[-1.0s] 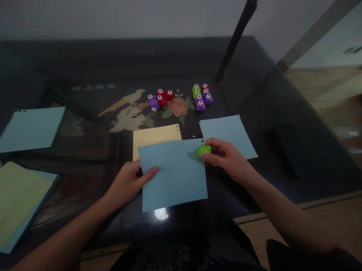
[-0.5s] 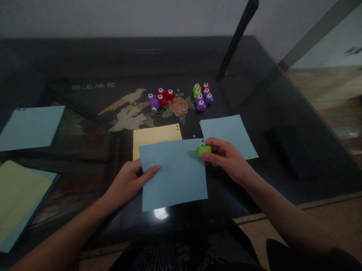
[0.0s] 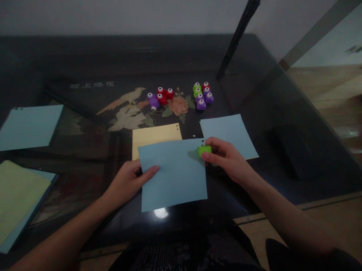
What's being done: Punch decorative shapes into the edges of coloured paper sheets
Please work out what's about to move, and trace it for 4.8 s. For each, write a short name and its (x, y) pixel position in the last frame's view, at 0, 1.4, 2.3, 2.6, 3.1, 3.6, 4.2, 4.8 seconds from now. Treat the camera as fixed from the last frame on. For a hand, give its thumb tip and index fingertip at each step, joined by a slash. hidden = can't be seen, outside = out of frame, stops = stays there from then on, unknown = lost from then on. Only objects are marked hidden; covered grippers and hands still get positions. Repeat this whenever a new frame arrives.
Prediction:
light blue paper sheet: (173, 174) (173, 171) (174, 168) (173, 168) (172, 167) (167, 161) (163, 157) (161, 157)
green craft punch: (205, 151) (203, 149) (203, 148) (203, 149) (206, 145) (207, 142) (213, 138) (219, 104)
left hand: (158, 168)/(159, 171) (159, 167)/(162, 168) (160, 165)/(159, 169) (160, 163)/(160, 166) (158, 163)/(158, 164) (154, 159)/(153, 157) (149, 155)/(149, 149) (147, 155)/(147, 148)
right hand: (200, 155)/(204, 151) (197, 151)/(203, 151) (197, 152)/(203, 151) (197, 153)/(201, 150) (203, 145)/(201, 143) (205, 141)/(202, 140) (220, 129)/(205, 138) (217, 102)/(221, 101)

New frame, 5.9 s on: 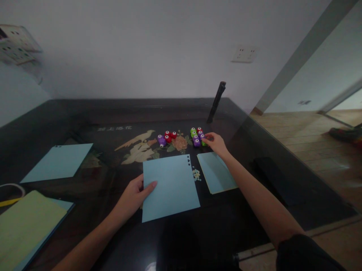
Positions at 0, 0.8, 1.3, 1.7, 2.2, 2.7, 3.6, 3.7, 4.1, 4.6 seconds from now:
light blue paper sheet: (169, 186) (168, 183) (174, 179) (191, 172) (224, 168) (222, 170) stops
left hand: (160, 182)/(158, 179) (158, 179)/(158, 175) (154, 175)/(153, 175) (168, 160)/(166, 149) (204, 156)/(206, 152) (201, 159)/(203, 154) (204, 161)/(207, 154) (204, 162)/(207, 155) (204, 161)/(207, 155) (210, 158)/(211, 153)
right hand: (202, 139)/(205, 137) (198, 155)/(197, 160) (188, 174)/(194, 173) (205, 165)/(209, 163) (237, 160)/(237, 155) (234, 164)/(233, 160) (233, 167)/(231, 163) (233, 167)/(231, 163) (236, 168)/(234, 163) (240, 186)/(233, 173)

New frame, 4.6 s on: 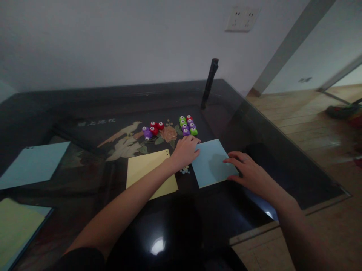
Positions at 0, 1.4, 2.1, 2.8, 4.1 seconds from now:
light blue paper sheet: (213, 162) (215, 166) (217, 167) (207, 171) (207, 171)
left hand: (199, 149)/(201, 142) (209, 147)/(213, 142) (193, 166)/(203, 163) (135, 155)/(140, 153) (140, 172)/(137, 154)
right hand: (231, 175)/(223, 163) (234, 181)/(231, 175) (232, 148)/(229, 149) (226, 149)/(224, 146) (167, 153)/(167, 153)

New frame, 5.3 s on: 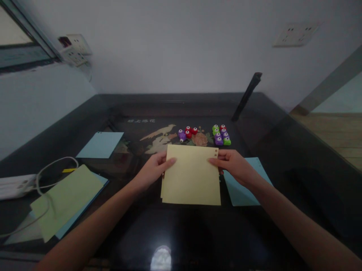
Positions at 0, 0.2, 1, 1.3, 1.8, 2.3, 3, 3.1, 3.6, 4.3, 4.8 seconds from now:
yellow paper sheet: (192, 174) (196, 184) (184, 172) (183, 170) (184, 170) (185, 170) (192, 197) (193, 195) (191, 195) (192, 196) (193, 198)
red craft punch: (195, 132) (195, 132) (195, 132) (195, 132) (196, 131) (223, 155) (227, 169) (227, 168) (224, 171) (224, 174) (219, 177)
left hand: (178, 160)/(179, 159) (184, 172)/(183, 176) (175, 164)/(176, 166) (174, 163)/(175, 165) (174, 164)/(175, 167) (175, 164)/(175, 165) (183, 184)/(181, 188) (182, 183)/(181, 188) (180, 182)/(181, 185) (181, 184)/(181, 188) (181, 185)/(182, 190)
right hand: (207, 161)/(204, 160) (215, 173)/(212, 170) (212, 149)/(210, 152) (198, 132)/(197, 129) (193, 131)/(195, 131) (221, 160)/(218, 149) (227, 169)/(221, 161) (227, 170)/(221, 161) (224, 170)/(221, 169) (221, 175)/(221, 171) (216, 182)/(216, 173)

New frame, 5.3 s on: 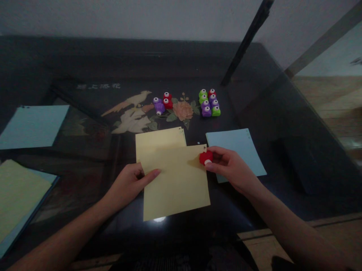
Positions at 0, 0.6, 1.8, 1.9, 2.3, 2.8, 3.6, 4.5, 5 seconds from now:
yellow paper sheet: (175, 181) (175, 180) (176, 180) (176, 180) (176, 180) (177, 179) (179, 174) (176, 176) (176, 176)
left hand: (160, 171)/(161, 176) (160, 171)/(162, 176) (160, 172)/(161, 177) (160, 172)/(162, 176) (159, 172)/(161, 178) (159, 173)/(162, 177) (160, 174)/(155, 182) (159, 169)/(154, 181) (158, 168)/(158, 176)
right hand: (200, 166)/(200, 153) (201, 165)/(200, 154) (200, 164)/(203, 157) (201, 164)/(203, 157) (201, 163)/(203, 157) (200, 163)/(202, 156) (201, 158)/(204, 154) (199, 161)/(201, 152) (202, 159)/(202, 150)

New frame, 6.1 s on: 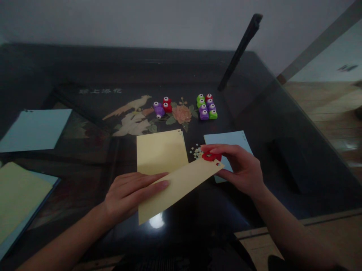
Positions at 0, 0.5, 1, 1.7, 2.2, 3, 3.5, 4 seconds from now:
yellow paper sheet: (176, 185) (177, 187) (175, 186) (175, 177) (171, 171) (171, 171) (174, 175) (178, 181)
red craft punch: (212, 157) (214, 160) (224, 158) (236, 125) (224, 103) (217, 100) stops
left hand: (153, 189)/(167, 181) (154, 194)/(167, 181) (151, 193)/(166, 179) (149, 174)/(157, 169) (152, 165)/(155, 159) (151, 163)/(155, 155) (154, 167)/(157, 159) (158, 173)/(161, 166)
right hand: (210, 172)/(212, 152) (211, 176)/(210, 161) (217, 175)/(225, 154) (233, 129)/(235, 121) (220, 97)/(220, 98) (215, 92)/(216, 91) (205, 143)/(204, 143) (206, 152)/(209, 154)

